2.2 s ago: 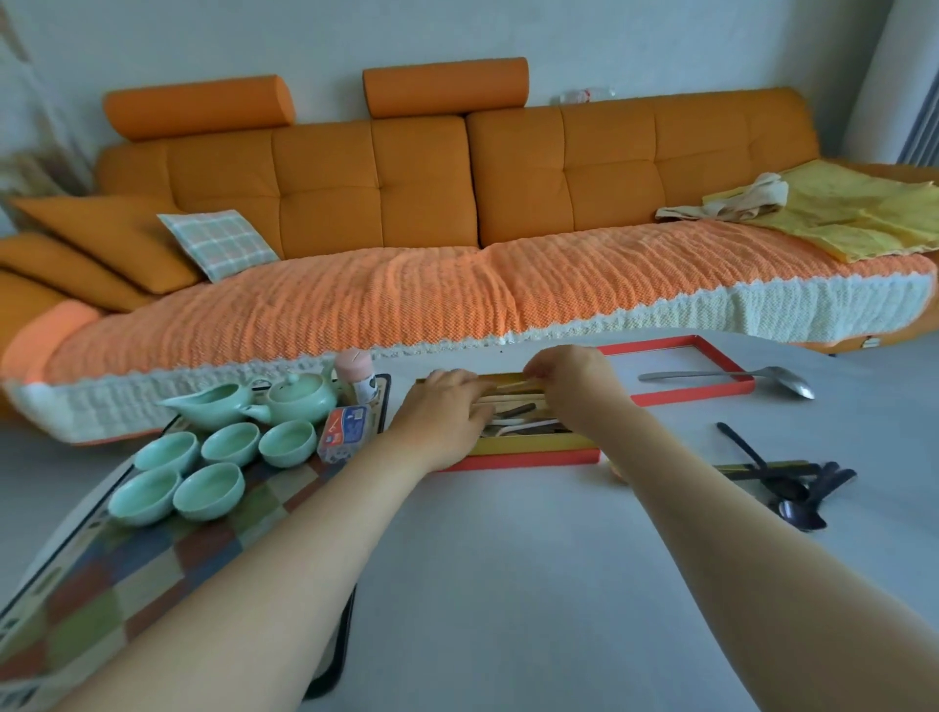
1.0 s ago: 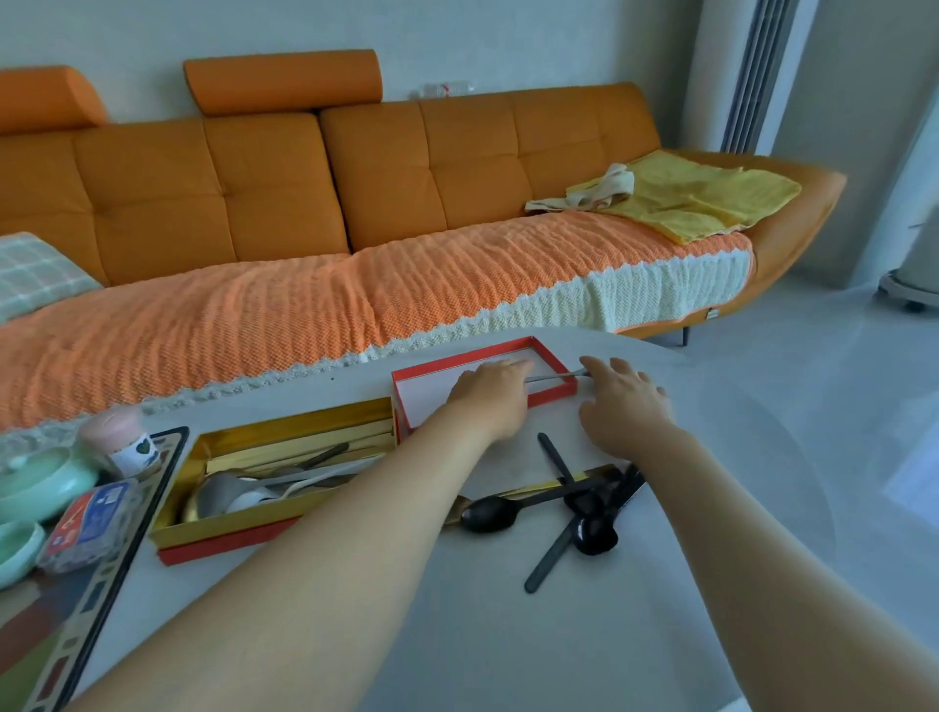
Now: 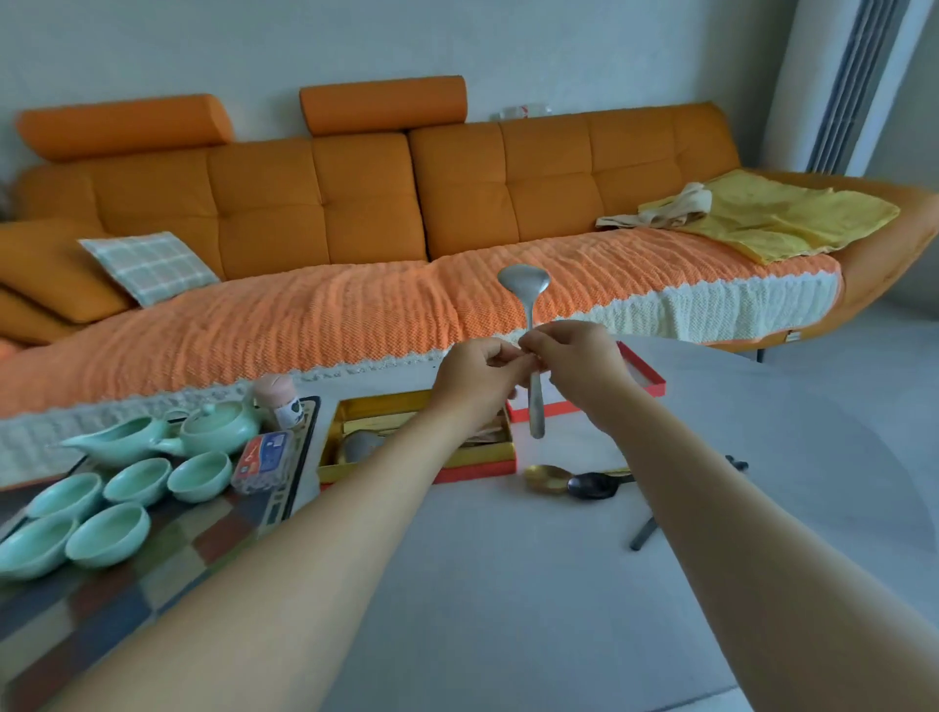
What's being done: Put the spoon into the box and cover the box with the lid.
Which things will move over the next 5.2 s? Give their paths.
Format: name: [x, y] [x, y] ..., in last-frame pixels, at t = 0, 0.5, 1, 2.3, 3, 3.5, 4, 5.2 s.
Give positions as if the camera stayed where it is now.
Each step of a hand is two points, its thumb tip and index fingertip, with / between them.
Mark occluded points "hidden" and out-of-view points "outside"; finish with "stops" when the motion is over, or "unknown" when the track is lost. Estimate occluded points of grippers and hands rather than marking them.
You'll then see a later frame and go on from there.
large silver spoon: [533, 349] [384, 413] [393, 434] [408, 442] hidden hidden hidden hidden
large black spoon: [641, 475] [641, 475] [641, 475] [619, 435] [411, 405] [414, 438] [408, 441] hidden
gold spoon: [613, 472] [613, 472] [613, 472] [613, 472] [613, 472] [613, 472] [613, 472] [442, 396]
left hand: [537, 355]/[531, 373] [357, 412]/[370, 383] [373, 433]/[384, 424] [571, 435]/[580, 434] [367, 404]/[379, 385] [399, 425]/[403, 410] [534, 446]/[533, 423] [372, 358]/[403, 368]
right hand: [532, 336]/[520, 349] [420, 397]/[406, 417] [440, 411]/[416, 421] [622, 427]/[603, 430] [461, 397]/[429, 391] [434, 415]/[422, 413] [565, 450]/[539, 449] [496, 401]/[482, 393]

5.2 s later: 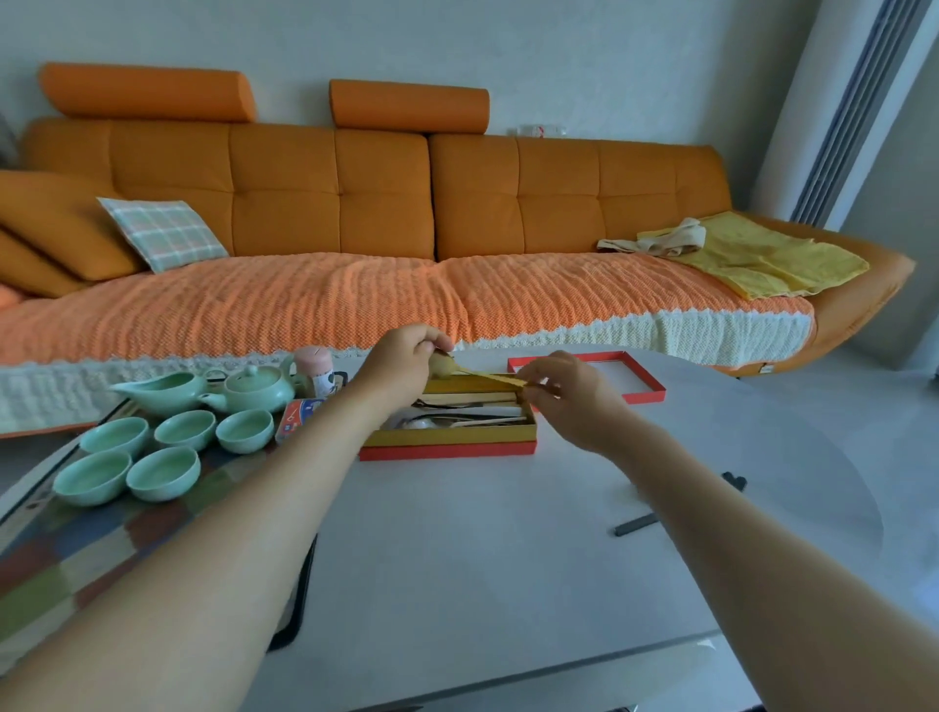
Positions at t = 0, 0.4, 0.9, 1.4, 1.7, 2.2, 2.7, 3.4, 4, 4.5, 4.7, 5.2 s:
gold spoon: [484, 376] [438, 372] [441, 395] hidden hidden hidden hidden hidden hidden hidden hidden hidden
small black spoon: [650, 464] [650, 464] [650, 464] [650, 464] [650, 464] [585, 443] [480, 390] [501, 403] hidden hidden hidden hidden
small dark steel spoon: [646, 520] [646, 520] [646, 520] [646, 520] [646, 520] [646, 520] [646, 520] [646, 520] [683, 527] [589, 438] [514, 374] [461, 352]
left hand: [423, 337]/[450, 348] [413, 378]/[423, 372] [424, 389]/[427, 393] [547, 392]/[549, 393] [623, 467]/[625, 456] [588, 452]/[596, 446] [460, 386]/[468, 379] [512, 402]/[504, 373] [649, 519]/[625, 492] [557, 433]/[561, 453] [501, 390]/[506, 417] [417, 365]/[418, 360]
right hand: [528, 386]/[515, 379] [482, 364]/[465, 359] [493, 379]/[465, 386] [596, 397]/[560, 406] [689, 474]/[634, 472] [600, 435]/[589, 439] [522, 384]/[497, 385] [538, 399]/[510, 396] [671, 527]/[655, 514] [582, 443]/[578, 428] [553, 371]/[571, 357] [484, 363]/[466, 370]

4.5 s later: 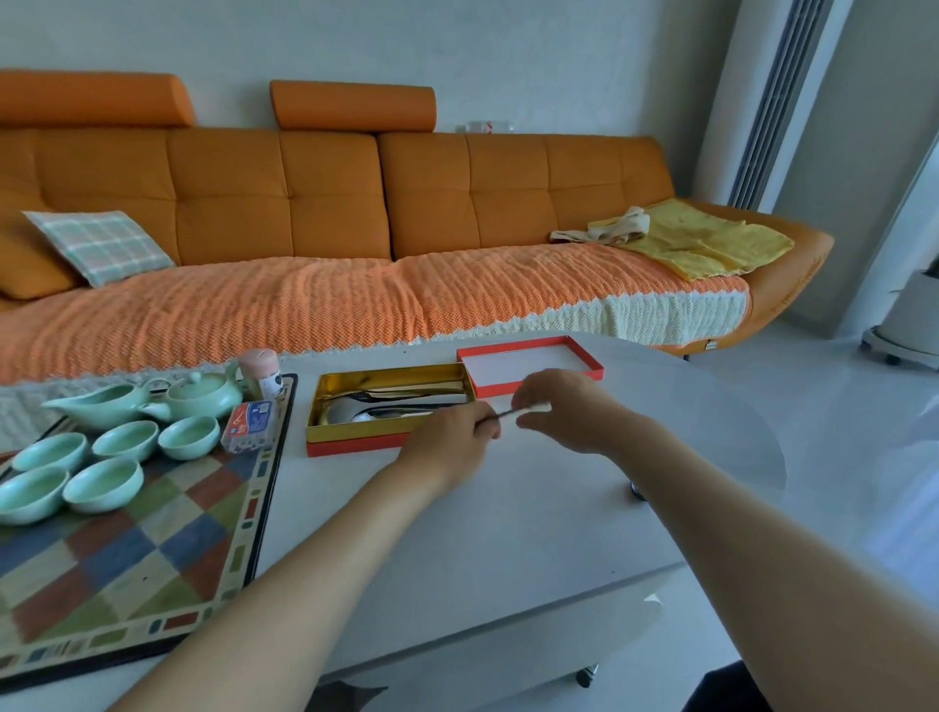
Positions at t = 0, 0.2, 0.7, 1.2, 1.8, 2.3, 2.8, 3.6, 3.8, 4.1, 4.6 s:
small dark steel spoon: [511, 413] [437, 358] [392, 342] [376, 400] hidden hidden hidden hidden hidden hidden hidden
black teaspoon: [637, 490] [637, 490] [637, 490] [637, 490] [637, 490] [623, 465] [505, 454] [396, 378] [400, 392] stops
black teaspoon: [641, 493] [641, 493] [641, 493] [641, 493] [641, 493] [626, 468] [509, 457] [471, 458] stops
left hand: [493, 413]/[499, 432] [438, 377]/[445, 402] [356, 359]/[357, 354] [378, 399]/[383, 399] [532, 428]/[538, 426] [625, 489]/[616, 456] [494, 465]/[503, 444] [375, 374]/[381, 363] [391, 393]/[396, 390] [399, 393]/[401, 383] [463, 465]/[467, 446]
right hand: [518, 420]/[514, 408] [485, 356]/[504, 342] [423, 353]/[406, 361] [409, 387]/[400, 400] [631, 408]/[571, 418] [624, 473]/[609, 463] [513, 456]/[504, 449] [428, 369]/[408, 373] [414, 377]/[402, 384] [435, 385]/[416, 386] [478, 454]/[470, 451]

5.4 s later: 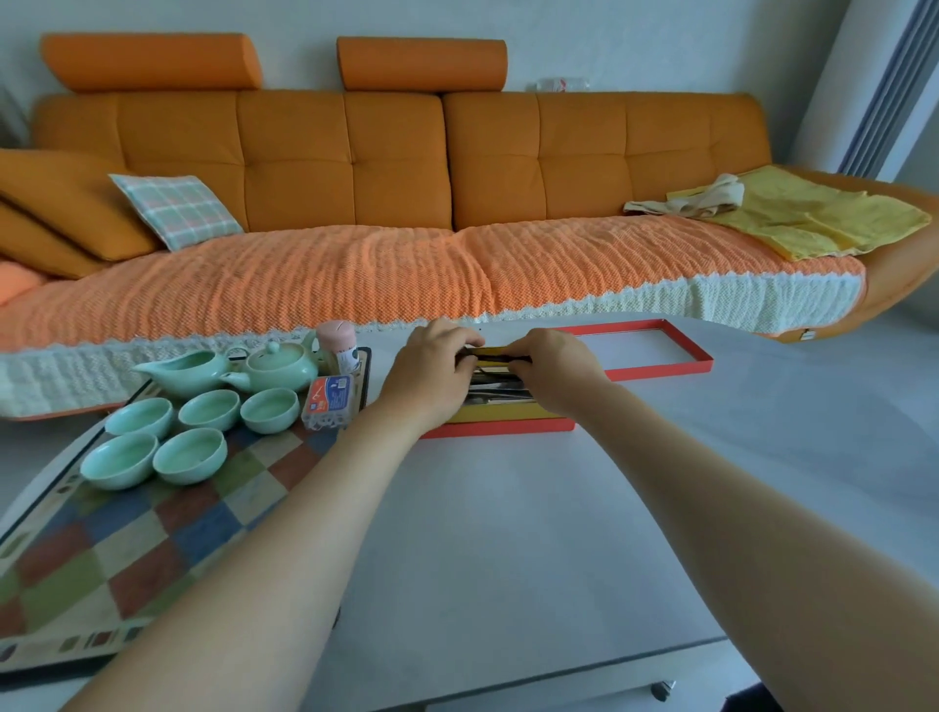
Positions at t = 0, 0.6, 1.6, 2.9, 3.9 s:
black teaspoon: [494, 357] [502, 377] hidden hidden hidden
red box lid: [628, 349] [628, 349] [595, 300] [481, 374] [478, 382]
left hand: [469, 352]/[480, 336] [495, 374]/[483, 341] [545, 307]/[544, 295] [450, 416]/[430, 338] [459, 385]/[421, 349]
right hand: [517, 354]/[499, 361] [521, 354]/[508, 365] [585, 302]/[557, 291] [489, 416]/[473, 341] [493, 377]/[491, 347]

